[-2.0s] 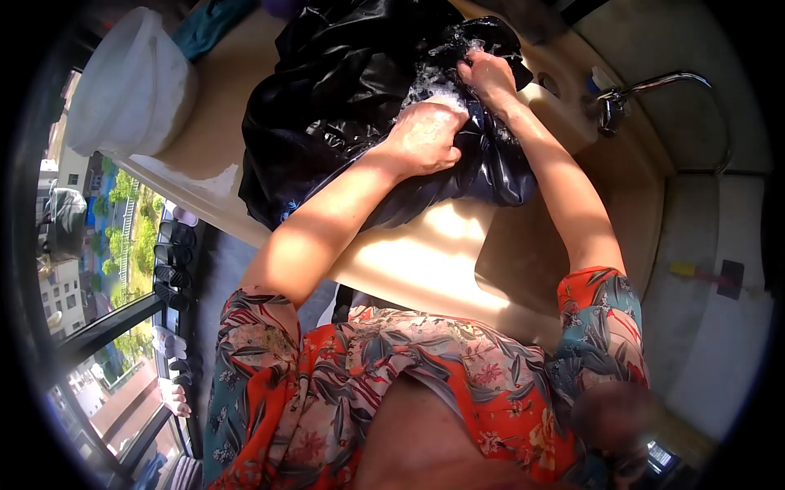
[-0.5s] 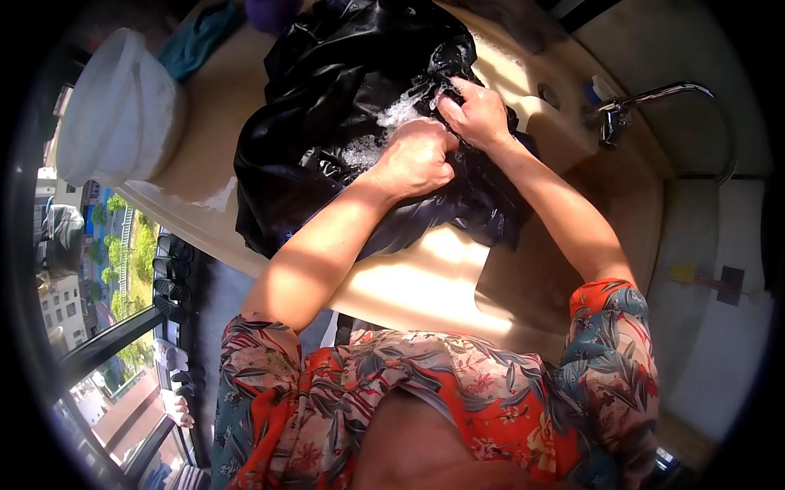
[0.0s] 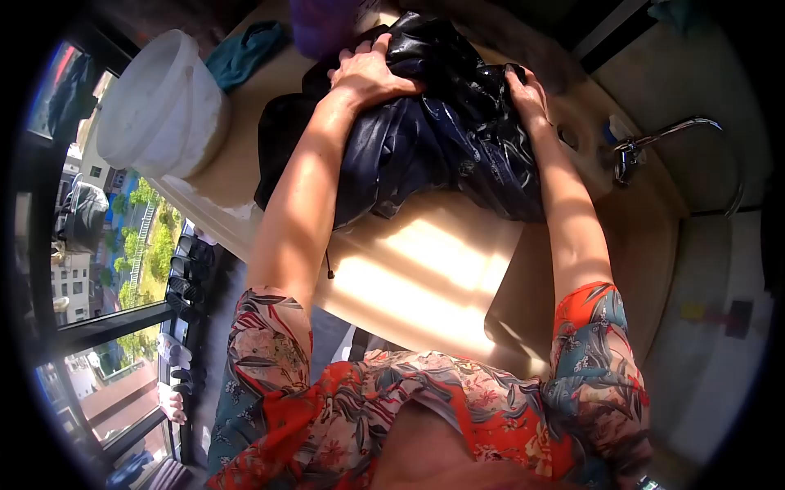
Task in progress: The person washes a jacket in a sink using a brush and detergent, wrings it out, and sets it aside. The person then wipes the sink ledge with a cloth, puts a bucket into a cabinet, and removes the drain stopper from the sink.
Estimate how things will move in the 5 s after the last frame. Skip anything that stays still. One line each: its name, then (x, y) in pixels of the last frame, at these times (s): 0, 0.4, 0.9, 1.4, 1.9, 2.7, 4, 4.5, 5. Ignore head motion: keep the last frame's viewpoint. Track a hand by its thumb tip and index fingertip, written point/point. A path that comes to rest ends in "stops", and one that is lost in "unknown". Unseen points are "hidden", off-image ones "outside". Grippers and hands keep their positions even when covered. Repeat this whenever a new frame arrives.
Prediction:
dark navy jacket: (411, 129) (413, 181) (409, 176) (416, 180) (423, 160) (433, 172) (434, 155) (459, 107) (429, 135)
left hand: (406, 80)/(393, 32) (462, 162)/(452, 142) (469, 156)/(453, 138) (469, 149)/(462, 118) (443, 179)/(465, 114) (449, 180)/(458, 139) (445, 164)/(463, 122) (360, 70)/(384, 48) (350, 128)/(367, 113)
right hand: (508, 68)/(516, 68) (475, 91)/(477, 92) (465, 128)/(485, 114) (489, 115)/(487, 113) (521, 103)/(527, 101) (482, 102)/(487, 112) (474, 126)/(489, 124) (576, 43)/(575, 56) (543, 114)/(561, 100)

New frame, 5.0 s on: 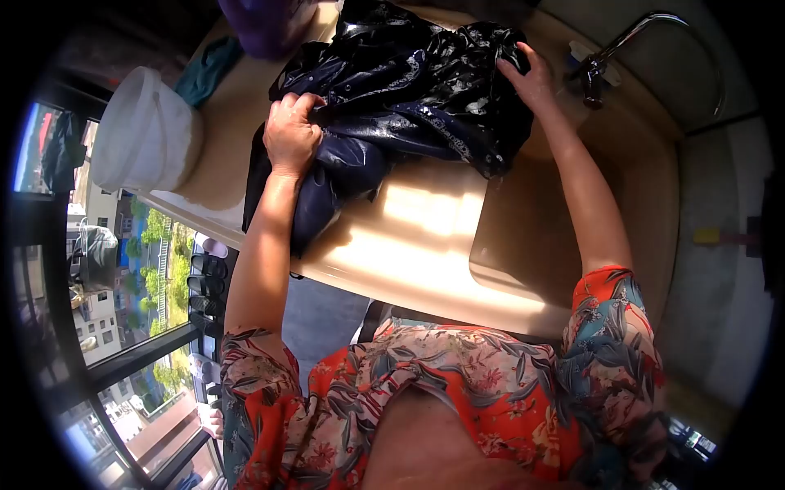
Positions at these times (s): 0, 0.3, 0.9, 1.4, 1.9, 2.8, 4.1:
left hand: (307, 121)/(320, 104) (305, 120)/(318, 103) (304, 120)/(317, 102) (313, 122)/(324, 106) (313, 125)/(322, 105) (291, 133)/(295, 107) (291, 132)/(294, 108)
right hand: (501, 64)/(519, 47) (522, 136)/(504, 140) (543, 16)/(544, 13) (460, 26)/(473, 33) (477, 35)/(480, 43) (520, 36)/(510, 34) (518, 34)/(508, 34)

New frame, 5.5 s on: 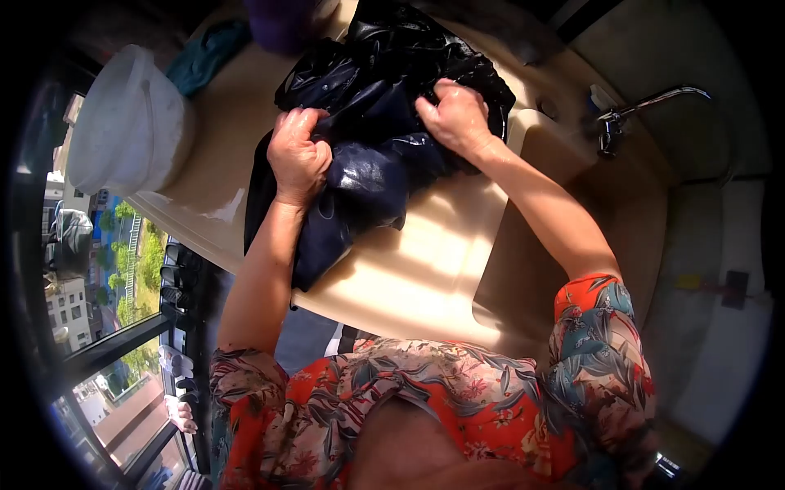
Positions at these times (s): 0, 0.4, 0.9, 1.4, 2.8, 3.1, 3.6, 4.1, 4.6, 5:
dark navy jacket: (374, 132) (383, 122) (389, 120) (378, 139) (403, 192) (412, 155) (416, 153) (415, 166) (408, 171) (417, 213)
left hand: (315, 138)/(325, 114) (314, 139)/(323, 116) (317, 136)/(323, 112) (365, 138)/(364, 118) (428, 163)/(449, 102) (431, 92)/(428, 66) (430, 97)/(397, 30) (444, 102)/(427, 83) (451, 88)/(432, 61) (444, 182)/(456, 117)
right hand: (429, 91)/(445, 94) (494, 61)/(497, 68) (515, 45)/(523, 43) (413, 71)/(421, 76) (439, 170)/(447, 146) (438, 63)/(449, 65) (478, 43)/(478, 43) (446, 84)/(451, 84) (451, 34)/(451, 42) (454, 193)/(468, 155)

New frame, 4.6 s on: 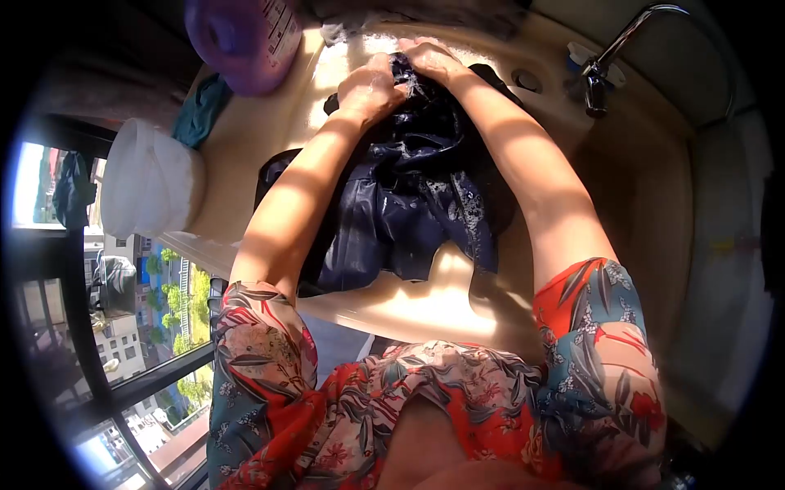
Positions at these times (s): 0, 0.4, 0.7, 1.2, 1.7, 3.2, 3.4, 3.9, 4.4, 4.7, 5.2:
dark navy jacket: (392, 178) (384, 214) (392, 182) (380, 190) (385, 183) (438, 145) (419, 180) (408, 194) (399, 167) (413, 223) (511, 238)
left hand: (407, 91)/(386, 71) (409, 181)/(403, 118) (403, 128)/(386, 103) (397, 126)/(380, 86) (391, 122)/(387, 98) (452, 143)/(478, 86) (397, 190)/(397, 109) (387, 148)/(382, 137) (364, 123)/(360, 115) (424, 192)/(409, 174) (496, 252)/(494, 213)
right hand: (398, 40)/(408, 46) (417, 189)/(424, 151) (414, 95)/(419, 87) (392, 62)/(414, 76) (403, 92)/(417, 92) (435, 32)/(423, 35) (438, 167)/(431, 138) (419, 125)/(425, 111) (410, 103)/(426, 104) (461, 153)/(454, 154) (512, 239)/(523, 211)

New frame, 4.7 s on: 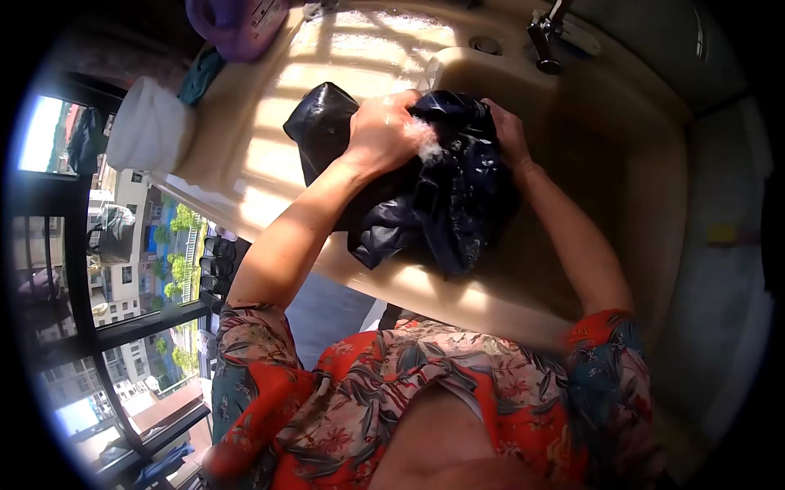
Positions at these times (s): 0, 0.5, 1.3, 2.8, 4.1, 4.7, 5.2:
dark navy jacket: (423, 171) (526, 215) (510, 235) (516, 247) (499, 234) (503, 240) (507, 228)
left hand: (438, 129)/(424, 114) (509, 227)/(511, 186) (528, 153)/(514, 160) (513, 268)/(523, 228) (501, 177)/(503, 179) (503, 215)/(506, 202) (510, 163)/(507, 166)
right hand: (481, 107)/(473, 111) (527, 217)/(541, 190) (546, 187)/(542, 192) (534, 251)/(537, 224) (496, 188)/(506, 183) (527, 221)/(535, 208) (544, 193)/(545, 203)

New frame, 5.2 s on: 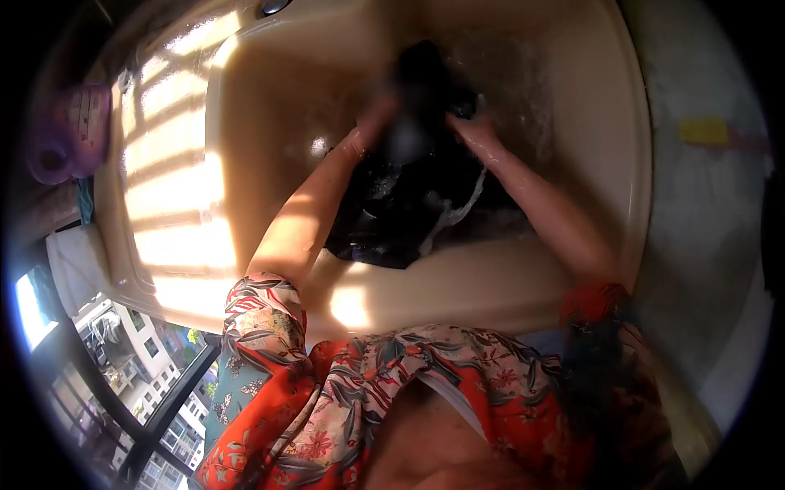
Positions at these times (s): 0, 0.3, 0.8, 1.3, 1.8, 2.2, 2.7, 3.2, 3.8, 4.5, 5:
dark navy jacket: (417, 171) (408, 168) (417, 173) (416, 170) (387, 184) (383, 164) (414, 188) (419, 185) (409, 182) (436, 179) (428, 159)
left hand: (387, 99)/(392, 100) (399, 110)/(397, 100) (400, 184)/(402, 145) (392, 100)/(387, 93) (383, 240)/(372, 194) (411, 142)/(404, 127) (417, 174)/(404, 127) (393, 169)/(391, 146) (372, 119)/(386, 124) (416, 206)/(409, 161) (346, 118)/(353, 118)
right hand: (445, 114)/(456, 122) (366, 121)/(384, 118) (439, 158)/(444, 133) (498, 112)/(514, 99) (398, 217)/(403, 181) (424, 129)/(427, 115) (405, 132)/(412, 112) (413, 151)/(419, 139) (401, 119)/(412, 104) (442, 173)/(449, 141) (501, 85)/(498, 89)

